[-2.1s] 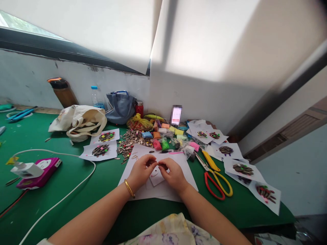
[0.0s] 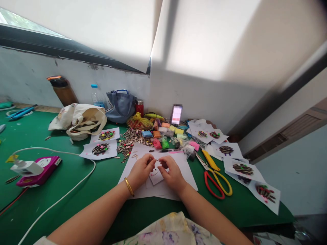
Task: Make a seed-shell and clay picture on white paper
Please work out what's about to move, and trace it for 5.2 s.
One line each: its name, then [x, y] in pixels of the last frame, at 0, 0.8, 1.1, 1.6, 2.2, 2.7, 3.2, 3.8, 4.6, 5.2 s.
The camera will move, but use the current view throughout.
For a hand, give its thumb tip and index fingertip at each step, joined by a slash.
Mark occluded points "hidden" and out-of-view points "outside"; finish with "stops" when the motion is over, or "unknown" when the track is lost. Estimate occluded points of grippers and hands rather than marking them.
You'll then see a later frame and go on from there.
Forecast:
small dark clay piece: [158, 161] [159, 159] [164, 156] [185, 156] hidden hidden [185, 159] [188, 157] [167, 167] [186, 147]
white paper with drawn outline: [159, 171] [159, 171] [159, 171] [159, 171] [159, 171] [159, 171] [159, 171] [159, 171] [159, 171] [168, 173]
left hand: [156, 160]/[155, 162] [156, 162]/[160, 155] [155, 161]/[156, 160] [154, 158]/[155, 159] [159, 162]/[163, 155] [151, 152]/[156, 153] [150, 151]/[154, 153] [152, 154]/[152, 151] [167, 168]/[164, 159] [169, 188]/[172, 177]
right hand: [160, 166]/[159, 160] [164, 163]/[161, 160] [164, 162]/[165, 152] [181, 155]/[181, 150] [164, 165]/[163, 151] [180, 160]/[181, 157] [183, 158]/[183, 157] [187, 156]/[186, 152] [163, 172]/[163, 167] [186, 149]/[185, 147]

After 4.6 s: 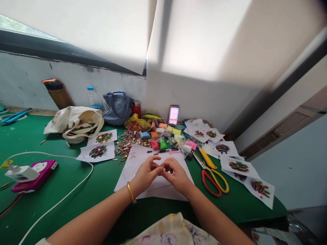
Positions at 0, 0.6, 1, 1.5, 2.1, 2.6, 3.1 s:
small dark clay piece: [165, 167] [184, 147] hidden hidden hidden hidden hidden
white paper with drawn outline: [162, 176] [165, 173] [163, 170] [157, 171] [158, 170] [160, 165] [157, 164]
left hand: [164, 168]/[162, 160] [167, 188]/[170, 177] [169, 193]/[172, 183] [174, 195]/[175, 184] [177, 195]/[174, 183] [168, 179]/[171, 171] [155, 162]/[156, 160]
right hand: [161, 172]/[161, 168] [184, 149]/[183, 147] [184, 148]/[182, 147] [181, 147]/[180, 144] [181, 145]/[181, 143] [176, 150]/[174, 148] [170, 156]/[169, 150]

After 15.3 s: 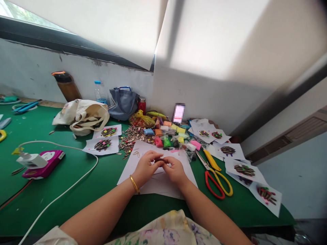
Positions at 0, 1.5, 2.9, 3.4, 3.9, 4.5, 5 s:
right hand: [161, 162]/[159, 163] [163, 162]/[160, 164] [160, 162]/[159, 160] [164, 160]/[161, 160] [162, 162]/[161, 159] [162, 161]/[160, 161] [165, 158]/[163, 158]

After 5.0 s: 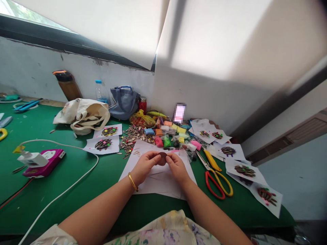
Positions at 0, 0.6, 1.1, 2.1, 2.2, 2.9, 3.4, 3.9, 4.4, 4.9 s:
red and yellow scissors: [214, 174] [214, 174] [214, 174] [214, 174] [214, 174] [211, 173] [212, 173] [199, 180] [186, 181] [185, 180]
brown clay piece: [162, 159] [161, 162] [159, 155] [157, 160] [156, 159] [159, 158] [156, 154] [161, 159] [162, 160] [163, 161]
right hand: [166, 158]/[164, 158] [160, 163]/[160, 162] [164, 159]/[162, 156] [160, 163]/[161, 159] [161, 163]/[162, 158] [202, 174]/[200, 165] [217, 182]/[215, 169] [195, 185]/[195, 169] [181, 190]/[178, 171] [181, 187]/[179, 177]

